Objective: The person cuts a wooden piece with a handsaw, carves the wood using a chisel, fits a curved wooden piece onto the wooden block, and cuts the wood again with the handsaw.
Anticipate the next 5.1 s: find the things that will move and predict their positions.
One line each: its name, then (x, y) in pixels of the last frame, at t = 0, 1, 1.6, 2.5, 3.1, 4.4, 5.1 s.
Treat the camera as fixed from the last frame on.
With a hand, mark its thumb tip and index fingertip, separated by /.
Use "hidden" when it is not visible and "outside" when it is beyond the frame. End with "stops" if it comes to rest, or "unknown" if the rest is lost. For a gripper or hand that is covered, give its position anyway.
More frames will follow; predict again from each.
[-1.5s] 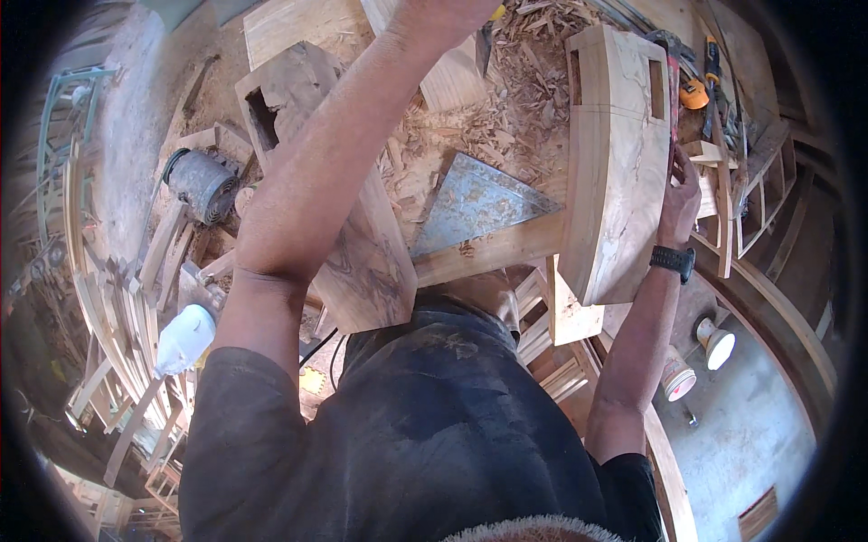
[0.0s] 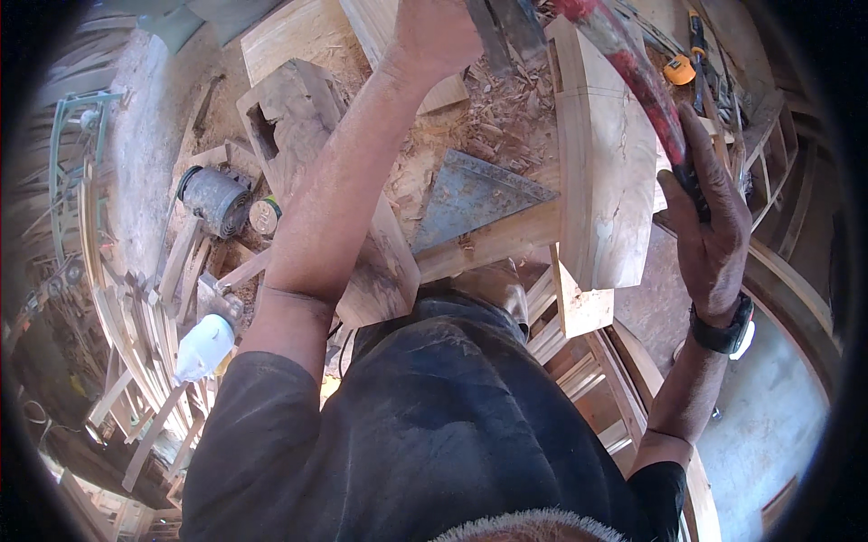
hammer with red and black handle: (635, 75) (662, 93) (695, 81) (697, 68) (628, 78) (611, 81) (632, 83)
chisel with yellow handle: hidden (367, 95) (457, 50) (462, 60) (465, 69) hidden (449, 3)
left hand: outside (431, 60)/(423, 70) outside outside outside outside outside/(476, 2)
right hand: (661, 179)/(681, 112) (658, 181)/(685, 126) (675, 184)/(703, 142) (671, 171)/(706, 120) (650, 183)/(665, 115) (639, 176)/(641, 99) (646, 169)/(664, 87)

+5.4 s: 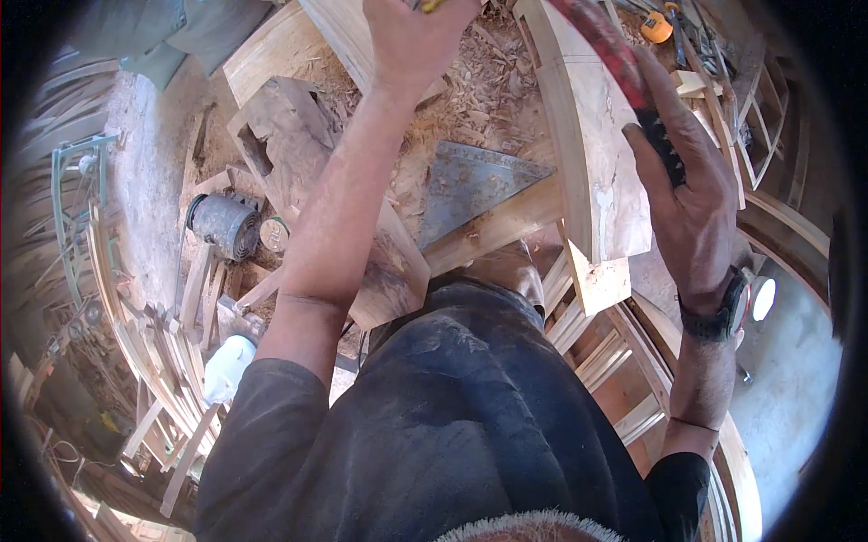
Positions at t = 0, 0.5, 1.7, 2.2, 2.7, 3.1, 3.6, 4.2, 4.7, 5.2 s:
hammer with red and black handle: (606, 43) (664, 48) (668, 38) (568, 49) (617, 47) (586, 58) (579, 59) (632, 50) (629, 37) (641, 27)
chisel with yellow handle: (430, 4) (428, 31) (431, 61) hidden hidden hidden (433, 16) (392, 11) (421, 57) hidden
left hand: outside outside outside outside outside outside (463, 20)/(457, 14) outside outside outside
right hand: (632, 136)/(640, 57) (656, 151)/(684, 82) (653, 140)/(689, 69) (615, 143)/(612, 65) (625, 145)/(630, 63) (622, 153)/(623, 72) (610, 167)/(613, 87) (634, 152)/(663, 87) (623, 140)/(659, 68) (629, 134)/(667, 59)

